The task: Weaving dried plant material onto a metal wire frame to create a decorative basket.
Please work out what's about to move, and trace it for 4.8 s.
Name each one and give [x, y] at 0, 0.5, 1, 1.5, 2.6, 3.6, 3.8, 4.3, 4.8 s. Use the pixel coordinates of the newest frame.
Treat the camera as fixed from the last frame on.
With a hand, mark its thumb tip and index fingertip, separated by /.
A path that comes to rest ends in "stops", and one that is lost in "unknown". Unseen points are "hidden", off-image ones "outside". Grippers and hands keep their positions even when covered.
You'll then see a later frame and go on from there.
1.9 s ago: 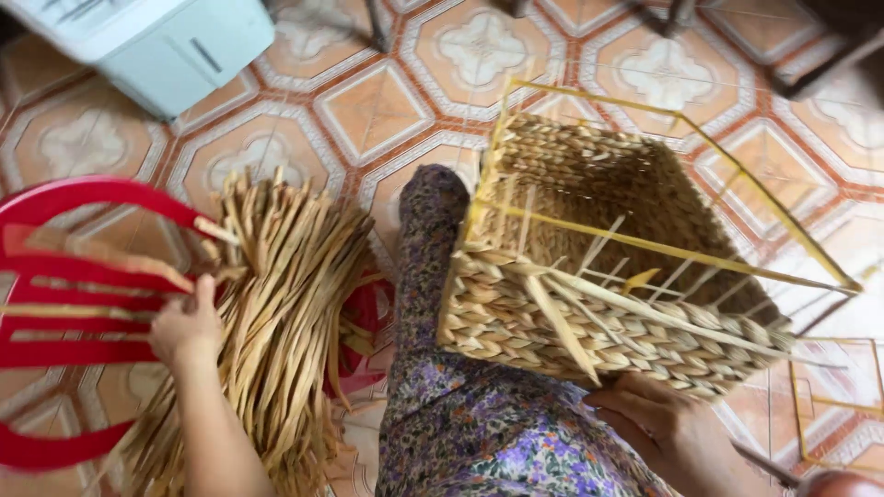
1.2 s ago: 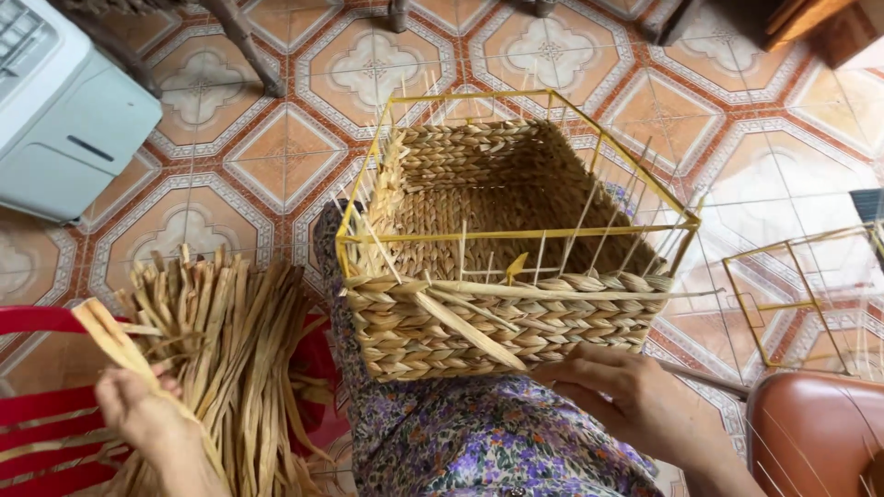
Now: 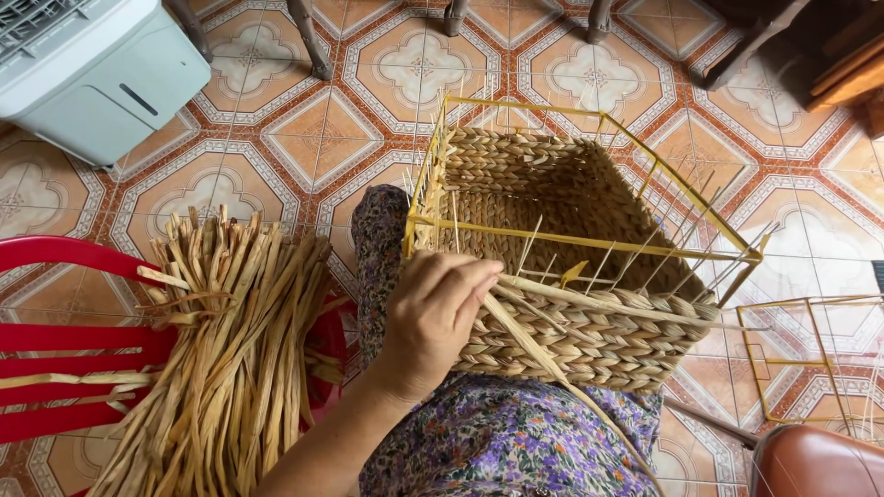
woven basket on yellow wire frame: [559, 255] [566, 247] [569, 250] [571, 251] [567, 259] [569, 255] [573, 260] stops
long dried plant strand: [678, 371] [722, 342] [717, 341] [717, 342] [708, 209] [727, 325] [730, 334] [697, 326] [685, 368]
left hand: [497, 281]/[495, 267] [482, 298]/[475, 296] [495, 297]/[492, 287] [505, 282]/[507, 270] [511, 270]/[512, 262] [530, 305]/[522, 279] [536, 288]/[529, 279] [542, 296]/[533, 292] [547, 301]/[548, 293]

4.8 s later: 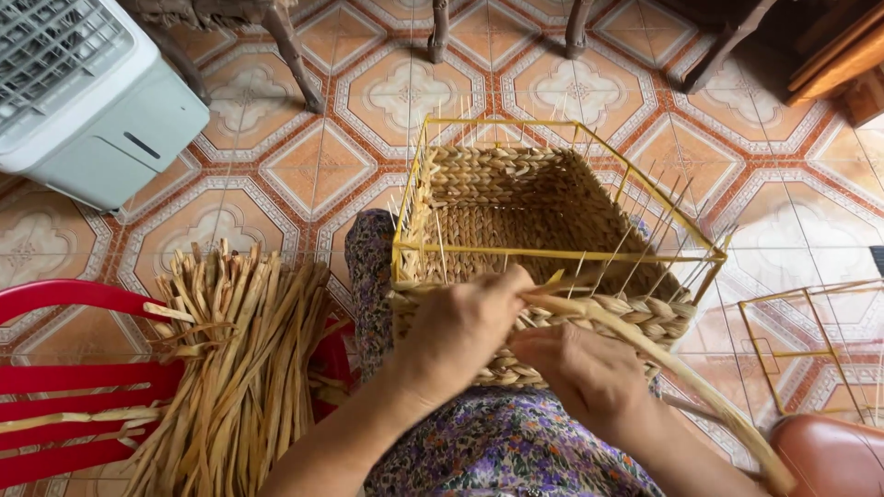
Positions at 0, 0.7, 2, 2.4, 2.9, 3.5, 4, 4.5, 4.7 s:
long dried plant strand: [656, 352] [575, 390] [650, 393] [597, 353] [595, 402] [612, 347] [593, 346] [544, 253] [542, 243]
left hand: [521, 299]/[521, 292] [492, 313]/[481, 290] [531, 334]/[529, 321] [523, 344]/[529, 330] [526, 355]/[522, 337] [529, 352]/[523, 333] [529, 340]/[519, 327] [504, 344]/[505, 334] [508, 338]/[500, 325]
right hand: [528, 348]/[527, 337] [596, 330]/[614, 304] unknown

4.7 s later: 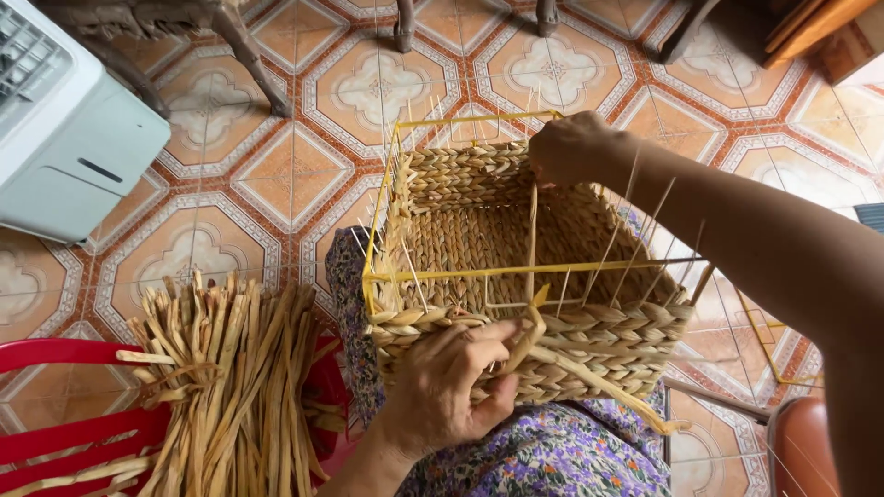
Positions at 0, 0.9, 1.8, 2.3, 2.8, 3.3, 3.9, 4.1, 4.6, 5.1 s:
woven basket on yellow wire frame: [525, 266] [524, 274] [542, 284] [541, 286] [529, 283] [552, 315] [546, 298] stops
long dried plant strand: [533, 255] [558, 294] [644, 316] [657, 325] [596, 312] [814, 325] [717, 322] [739, 337] [721, 375] [715, 332]
left hand: [505, 368]/[496, 355] [517, 337]/[496, 328] [572, 347]/[578, 330] [582, 348]/[599, 330] [532, 350]/[521, 323] [744, 374]/[711, 358] [562, 344]/[573, 329] [560, 326]/[556, 313] [544, 323]/[549, 307] [580, 343]/[596, 312]
right hand: [547, 176]/[557, 178] [581, 284]/[556, 275] [609, 322]/[592, 322] [603, 296]/[592, 310] [761, 307]/[733, 306] [604, 352]/[591, 332] [687, 408]/[664, 355] [649, 406]/[631, 376] [598, 350]/[574, 323] [639, 342]/[626, 295]

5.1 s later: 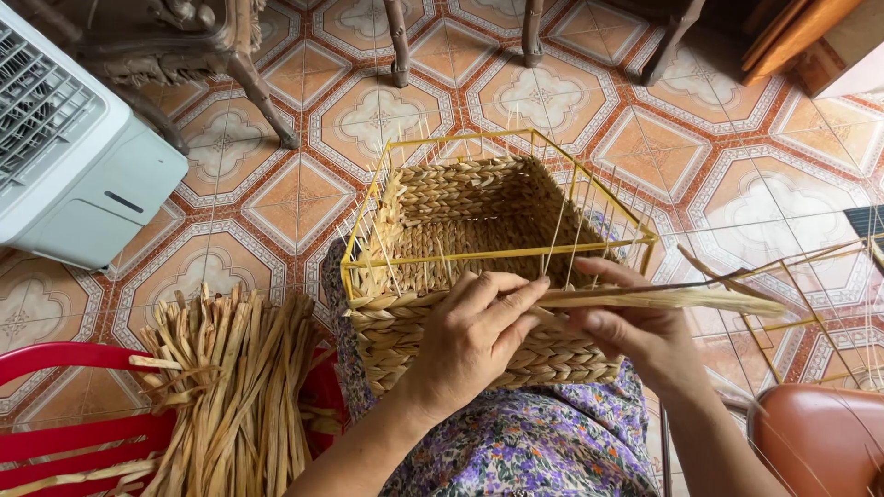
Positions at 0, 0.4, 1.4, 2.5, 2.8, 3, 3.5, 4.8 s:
long dried plant strand: [656, 298] [694, 350] [695, 177] [628, 295] [659, 295] [647, 326] [670, 272] [596, 330]
left hand: [534, 316]/[543, 284] [522, 296]/[527, 282] [528, 295]/[524, 286] [544, 310]/[531, 289] [552, 288]/[546, 275] [558, 303]/[562, 280] [545, 298]/[545, 293] [585, 318]/[593, 302]
right hand: [594, 316]/[584, 275] [606, 326]/[600, 316] [553, 287]/[562, 263] [599, 306]/[618, 299] [572, 351]/[589, 316] [601, 322]/[597, 314] [592, 313]/[588, 280] [577, 339]/[598, 323]

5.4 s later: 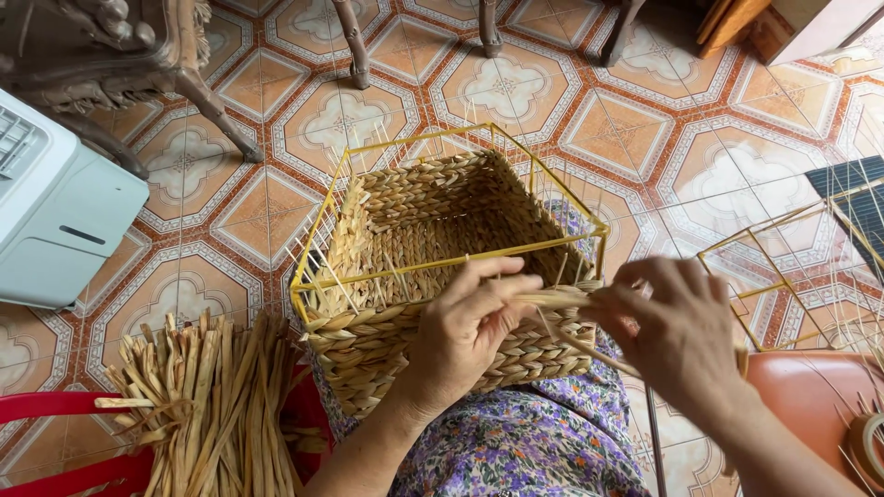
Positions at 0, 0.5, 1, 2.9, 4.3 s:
woven basket on yellow wire frame: [445, 273] [443, 273] [442, 273] [468, 265] [458, 281]
long dried plant strand: [580, 297] [562, 286] [615, 245] [589, 308] [612, 365]
left hand: [530, 313]/[529, 288] [532, 282]/[526, 270] [540, 292]/[535, 288] [149, 350]/[148, 345] [566, 308]/[566, 285]
right hand: [586, 313]/[596, 293] [563, 347]/[566, 323] [573, 299]/[562, 263] [646, 311]/[641, 307] [645, 310]/[642, 289]

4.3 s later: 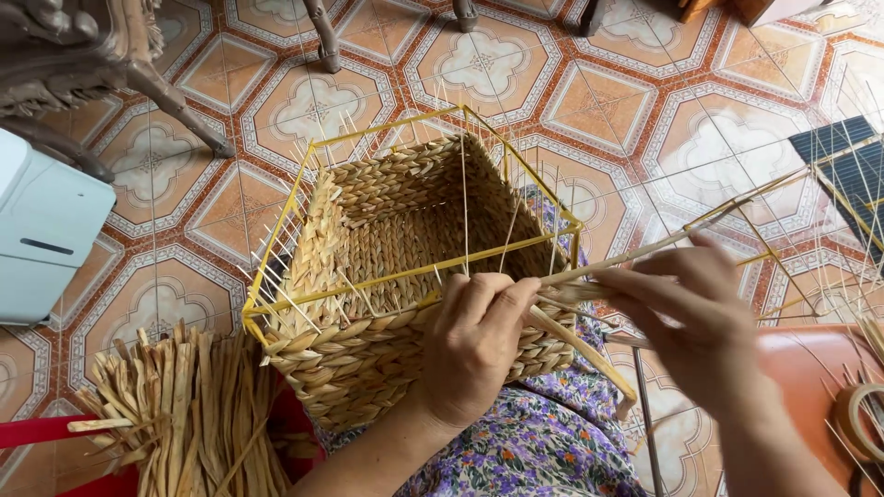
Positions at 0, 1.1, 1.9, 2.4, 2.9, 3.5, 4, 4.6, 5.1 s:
long dried plant strand: [677, 237] [642, 249] [689, 305] [667, 220] [589, 274] [605, 287] [584, 166] [598, 173] [636, 306]
left hand: [535, 298]/[533, 275] [526, 276]/[511, 260] [524, 284]/[525, 276] [540, 290]/[544, 270] [540, 298]/[543, 281] [581, 322]/[580, 281] [569, 310]/[555, 299] [549, 258]/[537, 247] [541, 278]/[552, 257]
right hand: [615, 297]/[611, 275] [555, 321]/[560, 297] [559, 294]/[557, 288] [572, 295]/[580, 248] [583, 278]/[598, 265] [606, 300]/[587, 266] [564, 272]/[574, 249] [577, 252]/[560, 212] [605, 254]/[584, 236]

